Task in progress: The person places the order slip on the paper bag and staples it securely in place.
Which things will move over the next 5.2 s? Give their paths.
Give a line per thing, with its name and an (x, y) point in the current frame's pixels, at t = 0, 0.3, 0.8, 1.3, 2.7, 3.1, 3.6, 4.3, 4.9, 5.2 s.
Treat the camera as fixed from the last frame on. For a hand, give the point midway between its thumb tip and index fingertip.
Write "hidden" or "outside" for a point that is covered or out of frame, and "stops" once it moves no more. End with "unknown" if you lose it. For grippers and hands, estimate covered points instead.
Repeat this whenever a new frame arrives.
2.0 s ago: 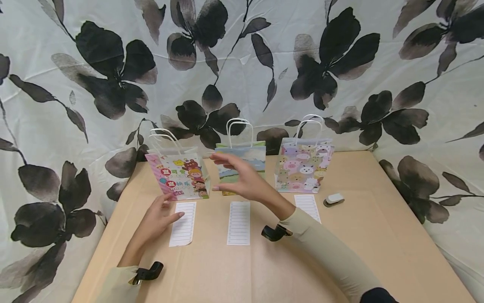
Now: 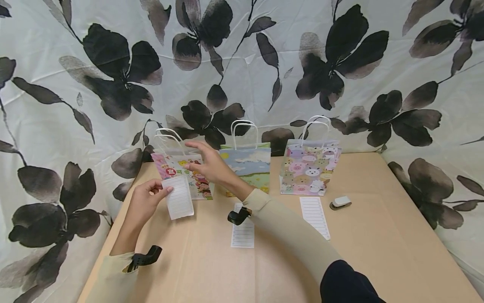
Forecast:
white lined order slip: (178, 197) (178, 185) (180, 180) (182, 175) stops
left hand: (167, 189) (165, 175) (166, 169) (159, 164) (166, 162) stops
right hand: (181, 155) (180, 156) (180, 158) (181, 160) (180, 162) (180, 162) (180, 162) (186, 160) (237, 175) (274, 179)

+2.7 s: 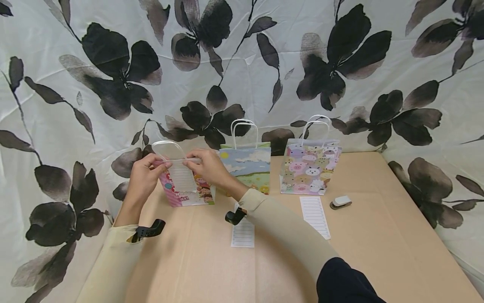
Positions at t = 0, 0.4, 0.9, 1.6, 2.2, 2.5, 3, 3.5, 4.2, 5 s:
right hand: (181, 162) (180, 163) (180, 163) (186, 160) (237, 176) (274, 180) (319, 186) (339, 193) (343, 201) (341, 203)

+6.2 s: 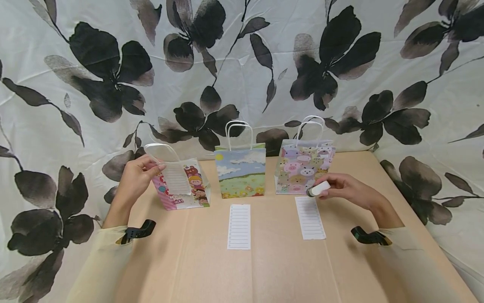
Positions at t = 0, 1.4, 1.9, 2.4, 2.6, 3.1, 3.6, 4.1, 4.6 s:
small white stapler: (318, 189) (280, 169) (251, 155) (221, 139) (212, 133) (194, 129) (178, 133) (169, 149) (165, 153)
right hand: (319, 191) (279, 167) (250, 153) (219, 135) (210, 128) (192, 125) (174, 128) (167, 144) (162, 145)

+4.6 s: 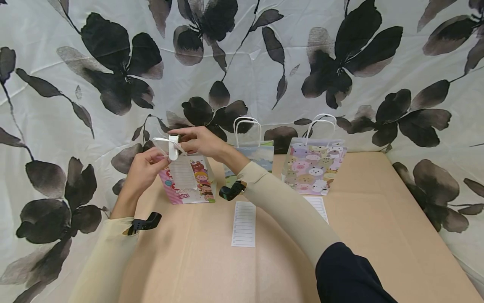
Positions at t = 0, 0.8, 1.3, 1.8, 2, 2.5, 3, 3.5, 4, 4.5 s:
right hand: (171, 139) (173, 141) (171, 155) (169, 151) (169, 153) (171, 152) (171, 153) (173, 157) stops

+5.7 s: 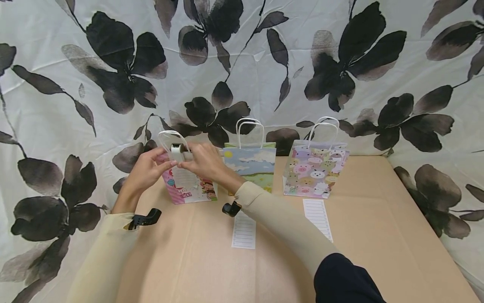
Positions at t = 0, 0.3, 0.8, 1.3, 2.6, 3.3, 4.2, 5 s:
small white stapler: (177, 155) (177, 154) (178, 154) (180, 147) (204, 136) (258, 163) (333, 193) (361, 211)
left hand: (174, 157) (173, 157) (172, 157) (170, 155) (170, 155) (158, 159) (159, 188) (194, 195)
right hand: (178, 158) (178, 158) (177, 157) (172, 145) (198, 137) (252, 163) (330, 193) (359, 210)

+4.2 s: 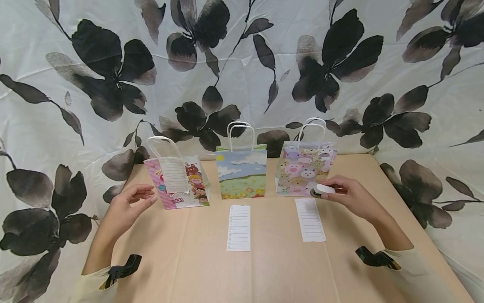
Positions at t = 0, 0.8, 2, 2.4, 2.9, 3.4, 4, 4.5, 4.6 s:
small white stapler: (323, 191) (350, 207) hidden (353, 209) stops
white lined order slip: (239, 228) (239, 228) (239, 228) (239, 228) (239, 228) (241, 211) (243, 184) (243, 176) (243, 175)
left hand: (151, 194) (186, 200) (227, 209) (233, 215) (231, 212) (232, 199) (231, 172) (231, 164) (231, 164)
right hand: (321, 191) (348, 206) (301, 181) (282, 167) (266, 152) (257, 147) (248, 149) (245, 154) (245, 155)

